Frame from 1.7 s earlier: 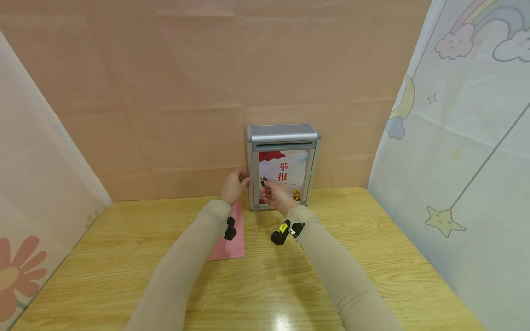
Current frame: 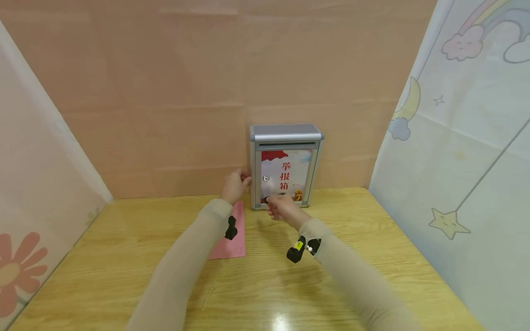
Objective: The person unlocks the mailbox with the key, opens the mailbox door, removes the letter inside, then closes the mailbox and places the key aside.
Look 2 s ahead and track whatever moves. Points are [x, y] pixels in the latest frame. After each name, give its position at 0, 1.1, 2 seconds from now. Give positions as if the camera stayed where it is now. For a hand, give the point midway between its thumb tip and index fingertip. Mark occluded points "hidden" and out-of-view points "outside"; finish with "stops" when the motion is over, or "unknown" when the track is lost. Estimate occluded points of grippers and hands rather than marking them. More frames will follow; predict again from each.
small black-headed keys: [267, 200] [279, 232] [281, 232]
left hand: [253, 178] [254, 178] [242, 179]
right hand: [269, 203] [287, 239] [287, 202]

